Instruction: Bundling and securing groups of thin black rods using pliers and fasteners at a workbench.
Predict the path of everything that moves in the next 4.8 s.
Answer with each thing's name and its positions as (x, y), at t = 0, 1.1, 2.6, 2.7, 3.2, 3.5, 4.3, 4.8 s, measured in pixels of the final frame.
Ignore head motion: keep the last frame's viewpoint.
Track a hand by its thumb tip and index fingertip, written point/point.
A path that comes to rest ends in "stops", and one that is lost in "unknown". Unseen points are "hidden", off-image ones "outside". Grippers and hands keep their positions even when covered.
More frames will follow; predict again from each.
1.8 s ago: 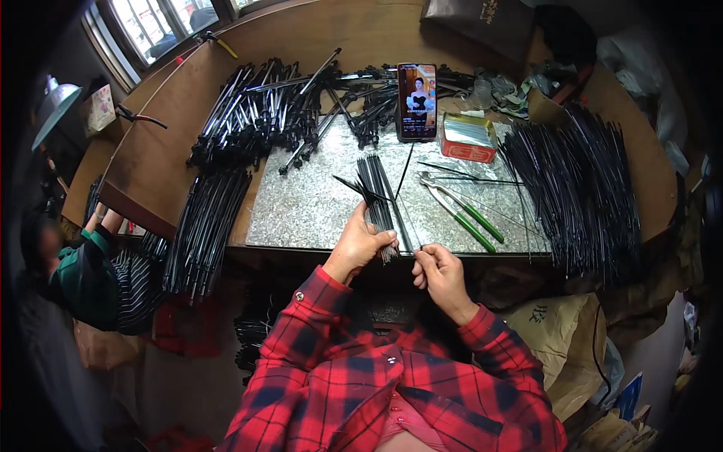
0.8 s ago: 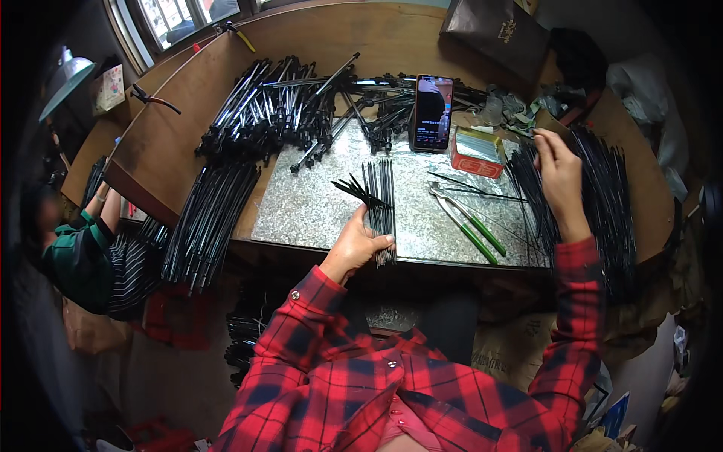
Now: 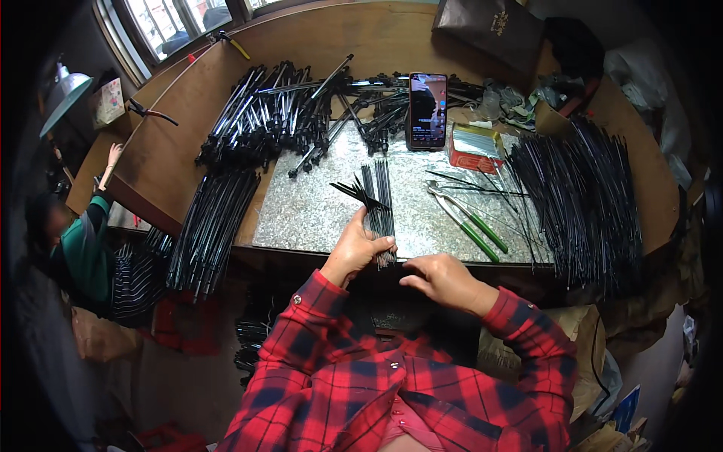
thin black hinged rib: (393, 243) (500, 219) hidden hidden hidden hidden hidden hidden
left hand: (391, 238)/(367, 208) (395, 237)/(372, 210) (378, 201)/(374, 194) (377, 199)/(371, 187) (375, 219)/(375, 208) (376, 222)/(377, 211) (353, 224)/(363, 208) (388, 219)/(382, 204)
right hand: (406, 280)/(410, 271) (534, 204)/(527, 197) (382, 190)/(383, 188) (382, 188)/(385, 184) (377, 234)/(381, 204) (378, 239)/(379, 208) (394, 242)/(390, 207) (394, 227)/(403, 198)

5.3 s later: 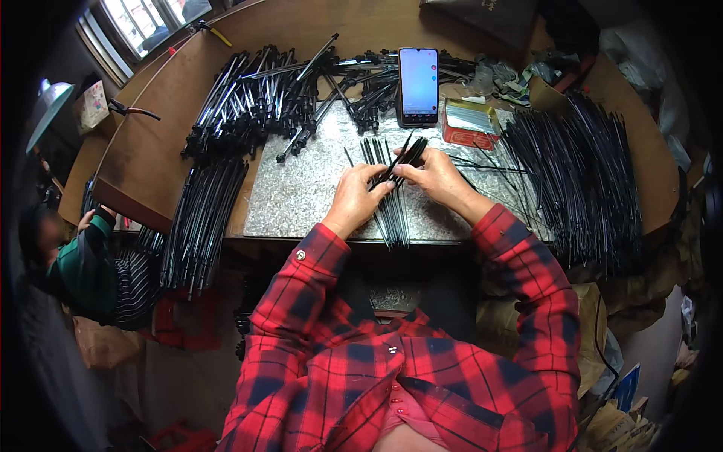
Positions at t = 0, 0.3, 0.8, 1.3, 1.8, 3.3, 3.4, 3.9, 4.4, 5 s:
small bunch of black ribs: (472, 164) (472, 164) (472, 164) (472, 164) (458, 173) hidden hidden hidden hidden hidden
short silver wire: hidden hidden hidden hidden hidden (472, 109) (441, 117) (408, 169) (405, 175) (412, 170)
left hand: (386, 183)/(381, 166) (384, 183)/(384, 175) (384, 193)/(382, 173) (387, 173)/(395, 167) (378, 168)/(389, 165) (384, 170)/(390, 169) (379, 168)/(384, 166) (382, 164)/(392, 162) (391, 174)/(399, 172) (388, 174)/(396, 170)
right hand: (396, 168)/(397, 162) (389, 175)/(384, 169) (381, 181)/(379, 178) (441, 169)/(445, 148) (463, 194)/(471, 170) (477, 118)/(477, 115) (449, 136)/(450, 132) (432, 176)/(421, 166) (433, 183)/(419, 173) (438, 176)/(427, 165)

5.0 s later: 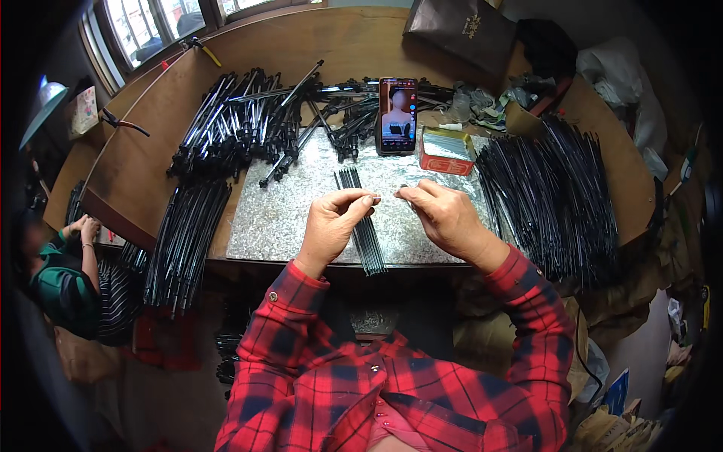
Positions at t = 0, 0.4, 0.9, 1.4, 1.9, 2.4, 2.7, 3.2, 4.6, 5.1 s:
bundle of thin black ribs: (361, 219) (364, 220) (363, 221) (364, 225) (364, 237) (357, 258) (350, 264) (349, 266) (355, 293) (352, 297)
short silver wire: (390, 197) (385, 200) (383, 204) (361, 215) (366, 264) (371, 319) (349, 332) (348, 334) (342, 363) (337, 366)
short silver wire: hidden hidden hidden hidden hidden hidden (450, 141) (430, 153) (389, 226) (382, 228)
left hand: (367, 200)/(375, 197) (373, 203)/(379, 198) (374, 213)/(384, 201) (375, 221)/(380, 205) (374, 288)/(371, 229) (376, 317)/(376, 277) (365, 326)/(361, 287) (366, 329)/(363, 285) (366, 358)/(364, 310) (364, 361)/(360, 313)
right hand: (415, 203)/(404, 192) (414, 208)/(400, 196) (417, 203)/(406, 196) (380, 219)/(372, 204) (384, 268)/(378, 257) (446, 142)/(448, 140) (453, 152)/(457, 149) (441, 154)/(438, 149) (409, 238)/(396, 223) (404, 238)/(391, 225)

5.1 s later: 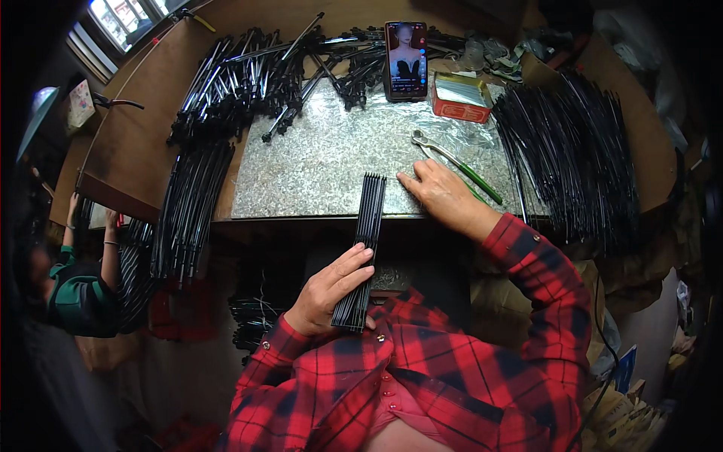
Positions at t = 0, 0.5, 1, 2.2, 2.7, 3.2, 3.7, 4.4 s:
bundle of thin black ribs: (364, 251) (366, 258) (360, 254) (341, 230) (356, 234) (371, 230) stops
metal shaft with black cap: (293, 106) (293, 106) (293, 106) (293, 106) (287, 109) (295, 104) (303, 131) (125, 236)
short silver wire: (394, 177) (390, 183) (373, 181) (330, 193) hidden hidden hidden hidden
left hand: (377, 322)/(373, 268) (375, 328)/(376, 277) (366, 317)/(364, 269) (301, 208)/(314, 186) (273, 144)/(269, 133) (209, 94)/(209, 98) (311, 181)/(305, 168) (35, 283)/(43, 220)
right hand: (418, 188)/(405, 174) (417, 195)/(400, 179) (396, 223)/(379, 176) (344, 250)/(349, 243) (356, 251)/(362, 244) (367, 245)/(361, 243) (364, 251)/(360, 239) (363, 253)/(363, 245)

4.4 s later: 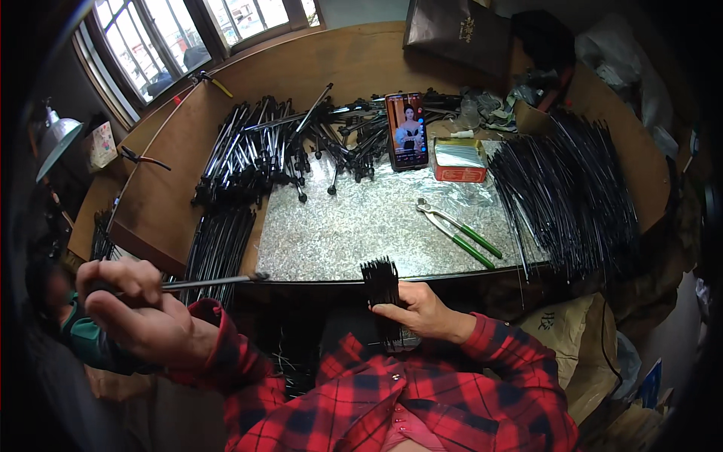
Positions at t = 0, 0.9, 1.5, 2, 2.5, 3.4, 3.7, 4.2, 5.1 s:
bundle of thin black ribs: (384, 294) (356, 296) (348, 304) (351, 302) (346, 303) (350, 308) (350, 308) (350, 302) (344, 306)
metal shaft with black cap: (186, 285) (311, 269) (316, 282) (317, 283) (321, 284) (330, 284) (332, 283) (329, 279) (335, 286)
short silver wire: hidden (358, 345) (354, 357) (353, 358) (348, 356) hidden hidden hidden hidden
short silver wire: hidden (347, 273) (331, 273) (333, 268) (320, 278) stops
left hand: (87, 302)/(97, 253) (316, 264)/(303, 233) (307, 276)/(308, 251) (309, 277)/(309, 249) (312, 281)/(314, 252) (323, 287)/(323, 254) (322, 285)/(325, 253) (318, 277)/(324, 249) (315, 277)/(341, 266)
right hand: (377, 310)/(378, 303) (351, 312)/(349, 307) (343, 321)/(346, 318) (347, 316)/(348, 315) (346, 315)/(352, 315) (347, 316)/(351, 309) (347, 314)/(350, 309) (349, 305)/(354, 307) (347, 312)/(354, 311)

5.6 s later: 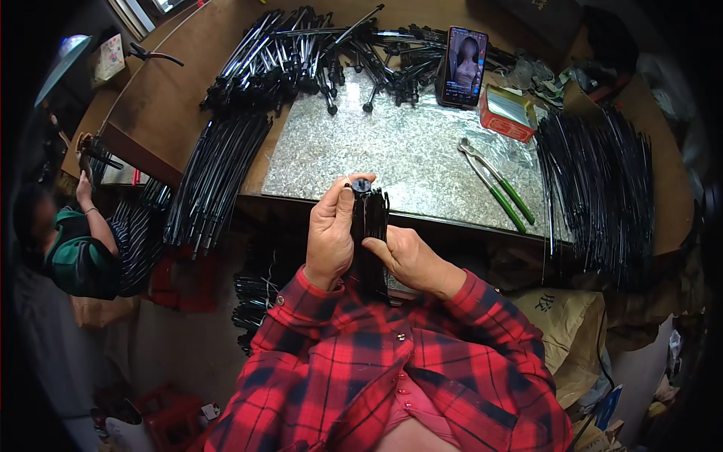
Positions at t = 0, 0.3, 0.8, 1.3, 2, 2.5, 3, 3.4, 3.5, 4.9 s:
bundle of thin black ribs: (369, 234) (365, 237) (363, 241) (377, 231) (358, 237) (358, 241) (352, 246) (327, 235) (335, 231) (354, 228)
green-handled pliers: (496, 183) (496, 183) (496, 183) (496, 183) (496, 183) (496, 183) (496, 183) (489, 180) (490, 178) (436, 220)
metal shaft with black cap: (361, 203) (358, 208) (357, 217) (377, 207) (351, 223) (351, 228) (346, 237) (322, 228) (329, 223) (356, 218)
short silver wire: (348, 184) (346, 188) (350, 193) (395, 193) (366, 213) (367, 216) (362, 226) (337, 214) (344, 211) (373, 212)
left hand: (345, 188)/(368, 176) (340, 193)/(363, 179) (340, 204)/(364, 194) (352, 191)/(364, 188) (388, 222)/(364, 212) (391, 224)/(369, 217) (387, 240)/(368, 242) (363, 232)/(345, 227) (368, 228)/(350, 220) (395, 232)/(373, 204)
right hand: (366, 242)/(373, 243) (365, 245)/(372, 245) (363, 253)/(368, 250) (368, 250)/(372, 238) (369, 259)/(374, 252) (370, 257)/(368, 246) (366, 264)/(368, 255) (487, 190)/(503, 180) (489, 191)/(504, 182) (466, 222)/(485, 224)

